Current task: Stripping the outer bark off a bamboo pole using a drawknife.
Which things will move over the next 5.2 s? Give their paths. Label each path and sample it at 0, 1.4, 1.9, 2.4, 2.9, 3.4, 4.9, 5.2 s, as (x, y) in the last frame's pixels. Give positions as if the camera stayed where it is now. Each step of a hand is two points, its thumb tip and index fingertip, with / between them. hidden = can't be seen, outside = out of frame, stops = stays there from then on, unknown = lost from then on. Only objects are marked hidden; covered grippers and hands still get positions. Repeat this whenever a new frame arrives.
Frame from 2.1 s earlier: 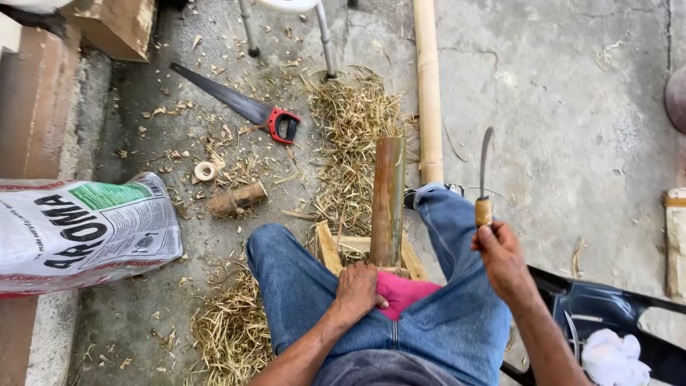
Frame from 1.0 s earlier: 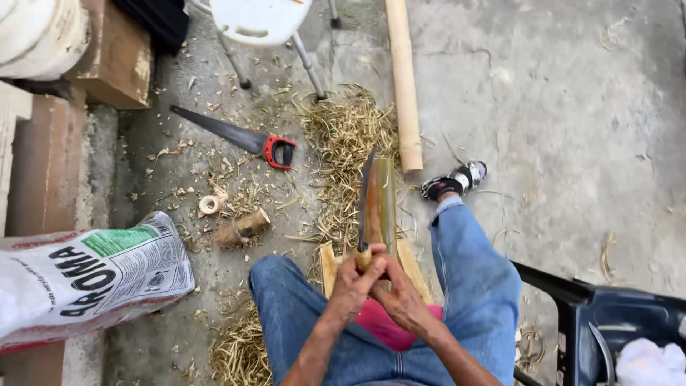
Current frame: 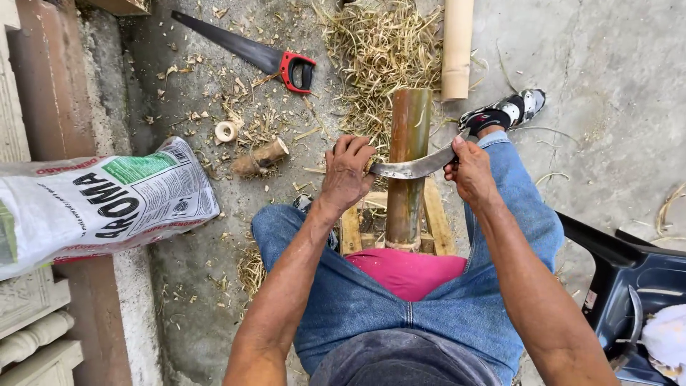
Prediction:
curved knife with wooden handle: (407, 169) (410, 112) (412, 168) (408, 131) (405, 150) (402, 90) (402, 151) (402, 78)
left hand: (362, 173)/(372, 155) (380, 87)/(377, 96) (379, 145)/(375, 153) (380, 105)/(375, 115) (377, 130)/(373, 138) (372, 71)/(369, 80) (369, 133)/(366, 140) (363, 70)/(368, 78)
right hand: (457, 139)/(452, 152) (465, 84)/(444, 104) (459, 136)/(445, 158) (462, 101)/(446, 125) (457, 116)/(443, 139) (456, 48)/(439, 73) (451, 113)/(442, 138) (449, 30)/(434, 61)

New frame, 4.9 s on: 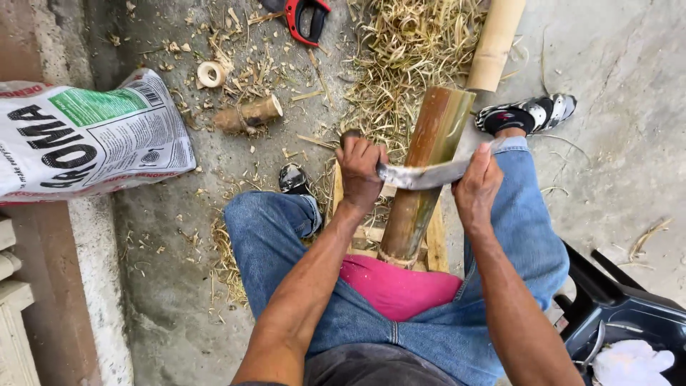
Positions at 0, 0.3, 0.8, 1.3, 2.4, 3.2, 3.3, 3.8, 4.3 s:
curved knife with wooden handle: (418, 177) (438, 86) (417, 174) (423, 151) (421, 189) (447, 112) (455, 85) (434, 176) (455, 114)
left hand: (384, 148)/(379, 155) (391, 62)/(395, 74) (384, 145)/(376, 157) (389, 127)/(388, 133) (405, 154)/(398, 161) (430, 72)/(424, 81) (434, 45)/(429, 54) (424, 139)/(415, 147) (446, 70)/(442, 78)
right hand: (487, 144)/(468, 168) (516, 41)/(484, 75) (478, 143)/(469, 162) (493, 117)/(469, 140) (478, 175)/(451, 193) (517, 99)/(481, 120) (525, 71)/(492, 94) (485, 167)/(458, 181) (509, 104)/(480, 122)

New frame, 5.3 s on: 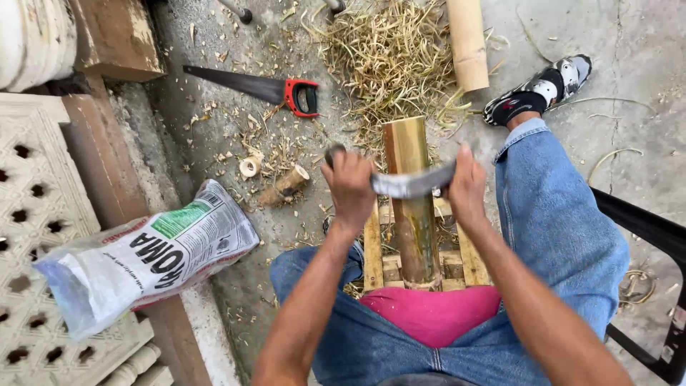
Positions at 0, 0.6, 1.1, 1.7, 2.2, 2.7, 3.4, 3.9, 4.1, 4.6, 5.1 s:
curved knife with wooden handle: (405, 186) (366, 100) (353, 125) (395, 247) (390, 151) (399, 245) (391, 123) (409, 229) (405, 182) (406, 187) (402, 140)
left hand: (375, 162)/(370, 170) (358, 117)/(356, 130) (380, 156)/(381, 164) (362, 227)/(354, 237) (355, 126)/(352, 139) (367, 215)/(362, 225) (353, 99)/(354, 108) (379, 200)/(372, 209) (370, 155)/(366, 163) (369, 160)/(370, 167) (367, 110)/(364, 121)
right hand: (468, 150)/(452, 174) (434, 96)/(437, 101) (385, 227)/(409, 193) (456, 209)/(444, 237) (455, 108)/(439, 134) (457, 212)/(448, 237) (452, 77)/(439, 105) (467, 194)/(446, 208) (463, 148)/(446, 172) (464, 152)/(451, 176) (468, 103)/(446, 125)

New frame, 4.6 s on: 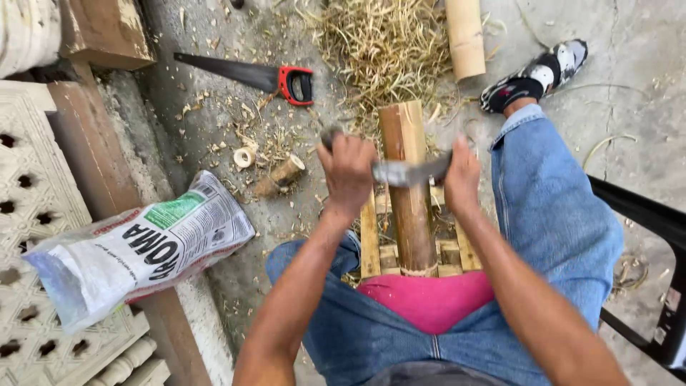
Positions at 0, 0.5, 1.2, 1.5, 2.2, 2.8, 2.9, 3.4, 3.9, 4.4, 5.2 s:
curved knife with wooden handle: (405, 174) (401, 126) (404, 215) (396, 162) (403, 209) (403, 158) (410, 199) (396, 143) (406, 208) (386, 104) (396, 120)
left hand: (369, 146)/(369, 154) (365, 94)/(363, 106) (366, 191)/(363, 204) (359, 139)/(357, 152) (364, 189)/(361, 202) (363, 146)/(366, 154) (373, 182)/(373, 193) (355, 127)/(355, 139) (368, 191)/(366, 204) (348, 97)/(348, 107) (360, 108)/(361, 123)
right hand: (462, 138)/(449, 163) (467, 88)/(444, 111) (462, 173)/(456, 197) (461, 114)/(449, 138) (457, 164)/(452, 185) (458, 93)/(449, 121) (464, 146)/(462, 166) (451, 78)/(448, 106) (453, 158)/(456, 177) (437, 42)/(441, 62) (444, 43)/(445, 75)

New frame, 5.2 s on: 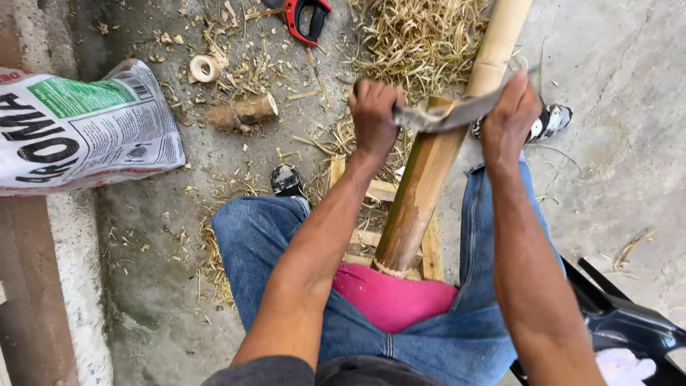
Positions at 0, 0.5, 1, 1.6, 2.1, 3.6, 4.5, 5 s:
curved knife with wooden handle: (436, 119) (414, 206) (441, 98) (432, 148) (334, 124) (320, 230) (297, 206) (315, 217)
short green-brown bamboo section: (421, 186) (421, 186) (421, 186) (421, 186) (421, 210) (437, 230) (447, 215) (440, 223)
left hand: (405, 89)/(398, 104) (384, 180)/(377, 192) (406, 73)/(401, 85) (400, 110)/(395, 122) (304, 143)/(298, 156) (286, 240)/(281, 241) (268, 224)/(261, 230) (286, 229)/(276, 238)
right hand: (526, 72)/(503, 102) (481, 171)/(472, 191) (531, 48)/(508, 77) (518, 122)/(491, 137) (394, 202)/(454, 188) (408, 230)/(467, 226) (408, 248)/(459, 231) (408, 258)/(454, 239)

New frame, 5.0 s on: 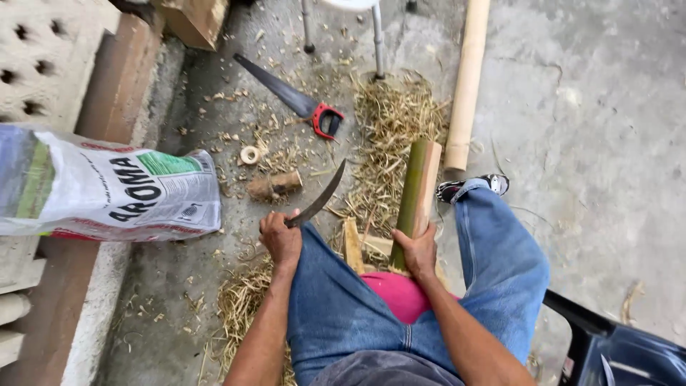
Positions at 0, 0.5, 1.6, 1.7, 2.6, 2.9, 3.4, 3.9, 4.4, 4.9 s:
curved knife with wooden handle: (320, 200) (331, 199) (397, 218) (396, 216) (401, 177) (400, 199) (410, 135) (404, 192) (407, 158) (397, 197)
short green-brown bamboo section: (415, 204) (412, 204) (399, 204) stops
left hand: (298, 209)/(289, 220) (309, 208)/(300, 218) (378, 195)/(368, 199) (378, 190)/(368, 195) (381, 156)/(376, 163) (383, 165)/(375, 173) (391, 110)/(387, 115) (388, 160)/(381, 165) (388, 135)/(382, 141) (376, 166)/(369, 174)
right hand: (395, 228)/(429, 217) (392, 232)/(429, 223) (440, 200)/(427, 219) (440, 202)/(429, 220) (447, 157)/(436, 178) (447, 188)/(433, 204) (451, 120)/(440, 135) (449, 185)/(436, 200) (451, 138)/(439, 154) (443, 180)/(433, 200)

